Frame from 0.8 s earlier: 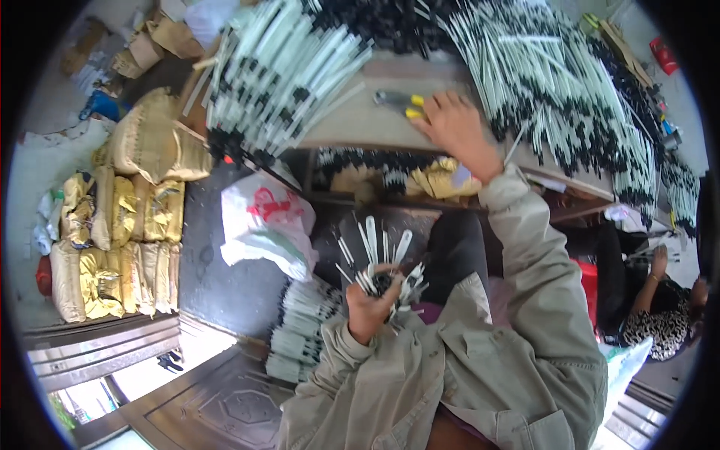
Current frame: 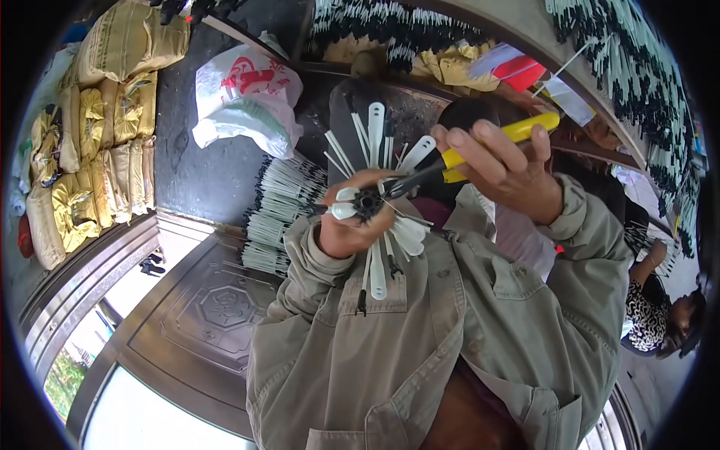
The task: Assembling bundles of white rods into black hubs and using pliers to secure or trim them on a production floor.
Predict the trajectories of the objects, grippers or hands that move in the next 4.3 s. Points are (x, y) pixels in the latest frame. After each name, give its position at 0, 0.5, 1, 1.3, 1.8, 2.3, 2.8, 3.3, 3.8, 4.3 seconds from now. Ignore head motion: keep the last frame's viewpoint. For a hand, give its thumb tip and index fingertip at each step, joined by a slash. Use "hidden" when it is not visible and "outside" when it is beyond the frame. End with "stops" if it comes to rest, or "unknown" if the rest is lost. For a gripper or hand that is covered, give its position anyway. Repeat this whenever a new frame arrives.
yellow-handled pliers: (464, 156) (456, 165) (463, 223) (456, 202) (457, 218) (446, 194) (461, 188) (476, 191) (430, 163) outside
bundle of white rods with black hub: (372, 204) (374, 194) (388, 222) (379, 208) (380, 212) (379, 207) (378, 201) (388, 211) (343, 157) hidden
left hand: (387, 203)/(392, 176) (392, 202)/(396, 171) (410, 255)/(422, 189) (418, 238)/(410, 180) (409, 248)/(414, 188) (419, 233)/(402, 181) (415, 220)/(399, 176) (414, 248)/(416, 195) (363, 165)/(354, 131) unknown
right hand: (449, 142)/(442, 137) (450, 146)/(447, 147) (494, 254)/(464, 219) (485, 245)/(462, 192) (485, 246)/(468, 204) (478, 209)/(464, 185) (487, 215)/(487, 192) (513, 216)/(507, 184) (439, 194)/(448, 162) outside

